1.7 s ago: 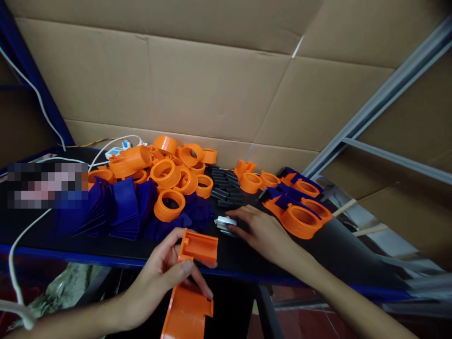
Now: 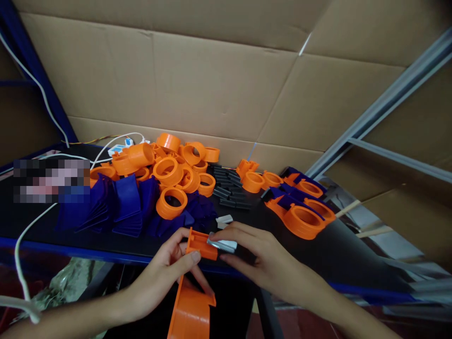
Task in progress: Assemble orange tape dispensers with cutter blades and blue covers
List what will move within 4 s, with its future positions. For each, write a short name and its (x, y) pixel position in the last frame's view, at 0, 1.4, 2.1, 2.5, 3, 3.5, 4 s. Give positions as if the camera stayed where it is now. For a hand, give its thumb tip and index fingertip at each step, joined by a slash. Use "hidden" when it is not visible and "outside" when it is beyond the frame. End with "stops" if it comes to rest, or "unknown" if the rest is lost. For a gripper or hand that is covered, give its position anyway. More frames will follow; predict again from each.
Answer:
orange tape dispenser body: (192, 294) (197, 299) (193, 296) (195, 294) (200, 296) (198, 301) (176, 311)
serrated metal blade: (223, 245) (204, 240) (207, 236) (204, 230) (203, 230) (207, 241) (202, 272)
black plastic roller: hidden hidden (227, 202) (236, 208) (205, 240) (206, 251) (196, 284)
left hand: (200, 247)/(205, 241) (204, 257)/(208, 249) (201, 249)/(205, 246) (199, 244)/(202, 240) (204, 248)/(204, 239) (206, 261)/(209, 249) (196, 283)/(202, 275)
right hand: (223, 255)/(210, 241) (211, 243)/(199, 233) (231, 206)/(225, 201) (238, 212)/(229, 204) (220, 244)/(219, 238) (228, 262)/(221, 259) (183, 257)/(169, 240)

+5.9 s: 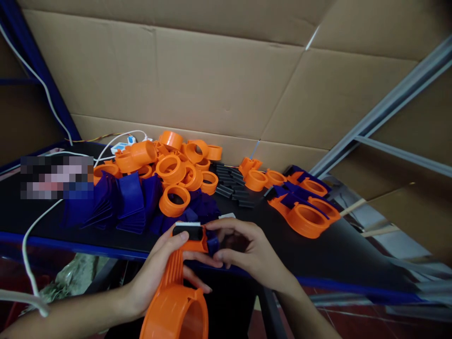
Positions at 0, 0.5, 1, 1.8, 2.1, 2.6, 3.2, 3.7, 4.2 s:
orange tape dispenser body: (177, 294) (181, 295) (182, 299) (208, 306) (197, 288) (198, 276) (171, 278) (181, 303) (181, 297)
serrated metal blade: (188, 224) (191, 227) (191, 231) (204, 241) (200, 237) (197, 224) (162, 222) (178, 265) (179, 257)
black plastic roller: (189, 233) (191, 236) (190, 240) (205, 252) (203, 247) (204, 227) hidden hidden hidden
small blue side cap: (213, 244) (206, 245) (206, 247) (225, 257) (213, 243) (186, 244) (145, 245) (155, 287) (157, 278)
left hand: (187, 229)/(195, 232) (195, 234)/(197, 232) (198, 245)/(196, 234) (189, 253)/(212, 226) (193, 260)/(202, 223) (174, 246)/(197, 216) (135, 247)/(190, 233) outside/(197, 272) (147, 307)/(199, 263)
right hand: (213, 251)/(206, 225) (212, 256)/(206, 233) (212, 259)/(207, 240) (228, 260)/(222, 248) (252, 287)/(236, 270) (210, 293)/(208, 286) (217, 234)/(218, 254) (135, 171)/(140, 181) unknown

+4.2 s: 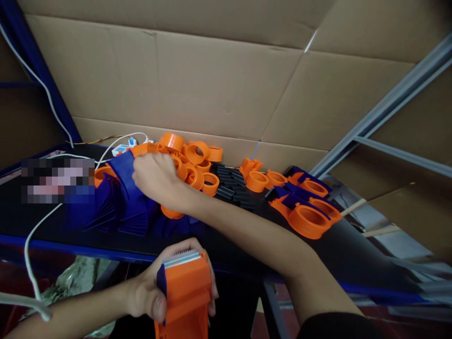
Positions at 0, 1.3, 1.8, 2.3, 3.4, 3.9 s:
orange tape dispenser body: (185, 299) (206, 267) (210, 238) (215, 236) (208, 231) (218, 230)
serrated metal blade: (182, 259) hidden hidden (197, 213) (185, 223) (182, 204)
small blue side cap: (161, 281) (175, 226) (186, 224) (202, 234) (194, 252) (191, 223)
blue cover plate: hidden (210, 231) (219, 227) (230, 235) (230, 244) (225, 227)
left hand: (152, 310)/(202, 265) (181, 224)/(191, 211) (200, 223)/(196, 197) (214, 244)/(207, 201) (209, 261)/(205, 201) (203, 226)/(193, 192)

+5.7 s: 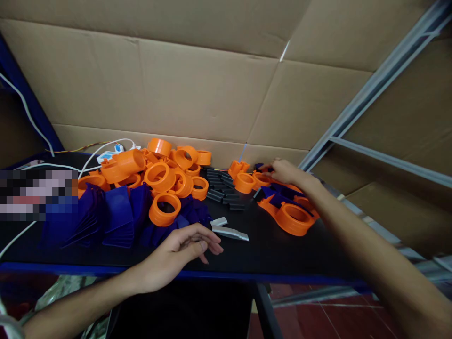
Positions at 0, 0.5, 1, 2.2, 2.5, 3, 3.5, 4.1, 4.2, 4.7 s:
blue cover plate: hidden hidden (284, 172) (272, 170) (273, 172) (274, 175) stops
orange tape dispenser body: (262, 179) (260, 177) (261, 152) (190, 253) (192, 253) (177, 265) (178, 271) (195, 275) (200, 274) (199, 279)
serrated metal blade: (219, 221) (219, 221) (219, 221) (219, 221) (219, 221) (219, 221) (219, 224) (237, 223) (227, 227) (225, 213)
left hand: (211, 242)/(222, 241) (211, 242)/(221, 246) (208, 237)/(217, 225) (194, 220)/(196, 213) (178, 205)/(196, 202) (181, 209)/(194, 221) (177, 211)/(181, 238) (196, 228)/(200, 231) (198, 229)/(200, 228) (206, 233)/(204, 228)
right hand: (263, 173)/(261, 169) (259, 172)/(258, 171) (268, 146)/(266, 146) (280, 174)/(280, 170) (274, 167)/(275, 167) (216, 217)/(214, 218) (227, 233)/(220, 230) (243, 222)/(240, 223) (237, 225)/(235, 226) (231, 216)/(229, 217)

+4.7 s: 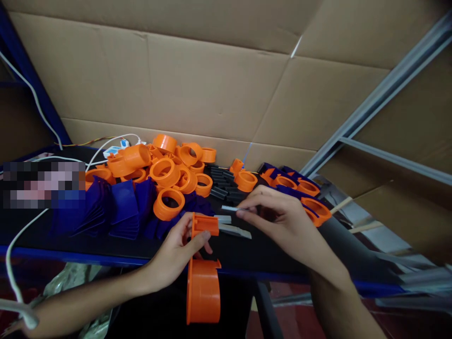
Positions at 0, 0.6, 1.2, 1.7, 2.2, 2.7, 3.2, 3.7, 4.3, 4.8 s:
orange tape dispenser body: (203, 270) (202, 271) (200, 268) (203, 265) (206, 262) (207, 264) (207, 265) (207, 269) (202, 272) (183, 276)
serrated metal blade: (230, 208) (211, 218) (201, 212) (200, 210) (197, 208) (198, 207) (199, 210) (200, 212) (199, 213) (187, 211)
black plastic roller: hidden hidden hidden (219, 194) (215, 212) (203, 215) (205, 217) (203, 219) (196, 220) (190, 218)
left hand: (209, 227)/(208, 223) (211, 230)/(208, 225) (199, 220)/(203, 219) (200, 219)/(204, 218) (200, 218)/(203, 214) (201, 220)/(204, 215) (203, 223)/(205, 216) (205, 226)/(206, 220) (201, 226)/(206, 219) (190, 212)/(200, 221)
right hand: (235, 211)/(233, 213) (222, 218)/(222, 220) (229, 196)/(225, 191) (219, 196)/(219, 191) (223, 217)/(213, 206) (213, 218)/(209, 213) (214, 220)/(211, 215) (214, 221)/(210, 216) (216, 231)/(203, 230) (223, 230)/(208, 226)

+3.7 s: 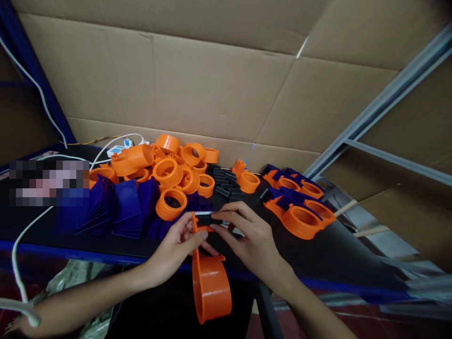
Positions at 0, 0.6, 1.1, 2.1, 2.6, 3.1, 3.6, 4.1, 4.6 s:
orange tape dispenser body: (210, 270) (204, 274) (186, 277) (182, 275) (183, 271) (183, 269) (181, 277) (190, 271) (188, 274)
serrated metal blade: (203, 213) (202, 214) (191, 211) (185, 208) (186, 207) (183, 207) (189, 210) (191, 210) (193, 212)
black plastic roller: (207, 220) (200, 221) (193, 219) (188, 216) (189, 215) (187, 213) (194, 217) (194, 217) (196, 220)
small blue side cap: hidden hidden hidden (208, 212) (211, 209) (205, 219) (210, 230) (210, 222) (208, 221)
left hand: (208, 228)/(209, 222) (204, 227)/(209, 220) (194, 213)/(203, 222) (186, 210)/(202, 231) (189, 210)/(201, 225) (185, 210)/(201, 221) (191, 211)/(206, 228) (196, 214)/(200, 214) (200, 216)/(200, 216)
right hand: (218, 223)/(214, 217) (219, 233)/(207, 231) (227, 232)/(212, 228) (212, 217)/(207, 210) (216, 206)/(211, 202) (207, 226)/(211, 224) (218, 239)/(203, 223) (212, 216)/(204, 209) (205, 222)/(204, 210)

